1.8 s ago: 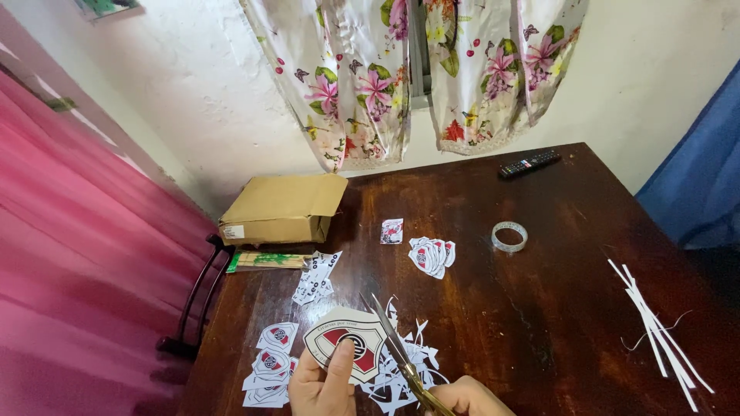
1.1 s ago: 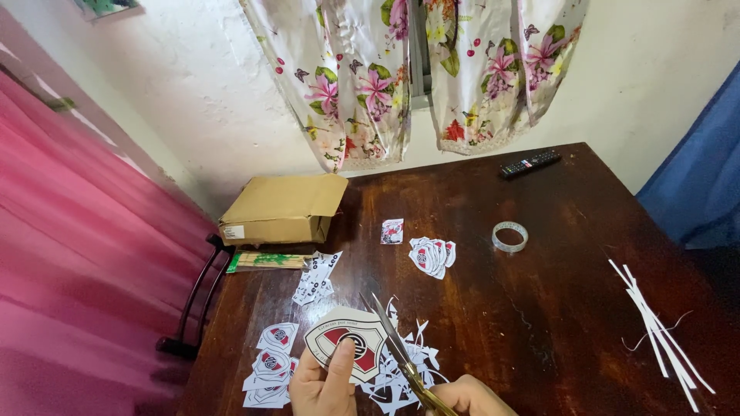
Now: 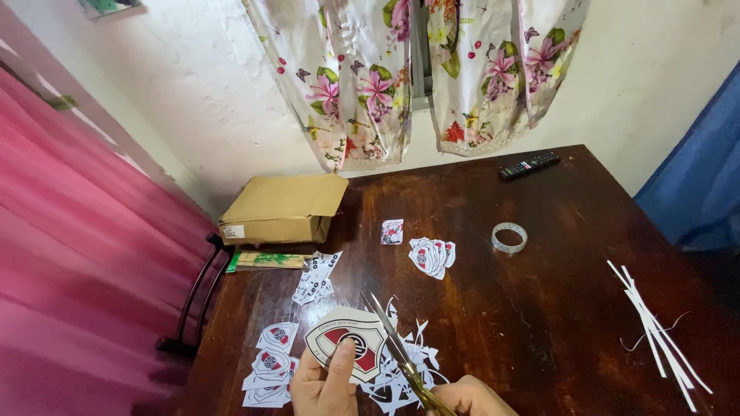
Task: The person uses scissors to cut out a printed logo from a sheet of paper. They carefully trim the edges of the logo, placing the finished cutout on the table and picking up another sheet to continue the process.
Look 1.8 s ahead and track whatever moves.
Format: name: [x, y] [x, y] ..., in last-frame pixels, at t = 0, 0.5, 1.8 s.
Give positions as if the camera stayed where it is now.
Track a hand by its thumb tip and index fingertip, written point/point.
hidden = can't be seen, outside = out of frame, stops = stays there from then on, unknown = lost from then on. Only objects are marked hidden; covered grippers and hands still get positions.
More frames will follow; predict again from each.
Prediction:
brass-handled scissors: [406, 364] hidden [413, 378]
left hand: [347, 345]/[344, 322] [347, 344]/[343, 322] [358, 353]/[366, 343]

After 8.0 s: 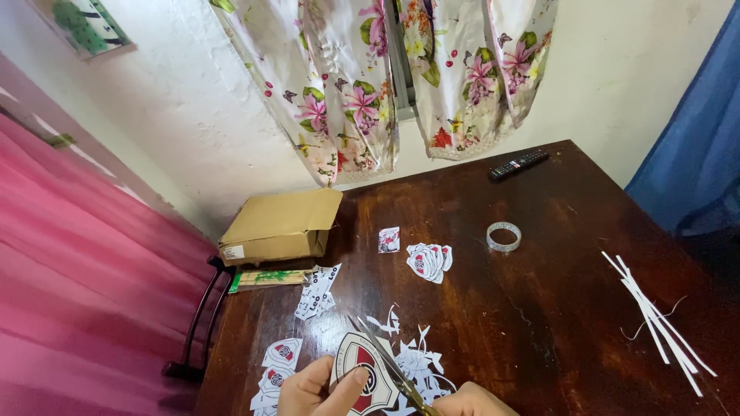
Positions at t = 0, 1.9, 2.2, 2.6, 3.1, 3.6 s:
left hand: [361, 374]/[361, 369] [367, 382]/[371, 381] [367, 384]/[369, 382] [362, 383]/[364, 385] [357, 382]/[362, 378] [355, 380]/[359, 379]

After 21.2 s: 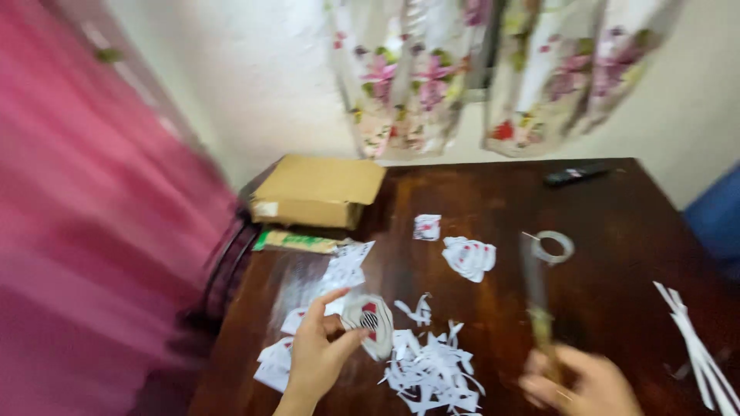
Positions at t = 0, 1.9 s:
paper shield logo: [368, 325] [387, 344]
left hand: [363, 333]/[345, 291] [383, 342]/[386, 326]

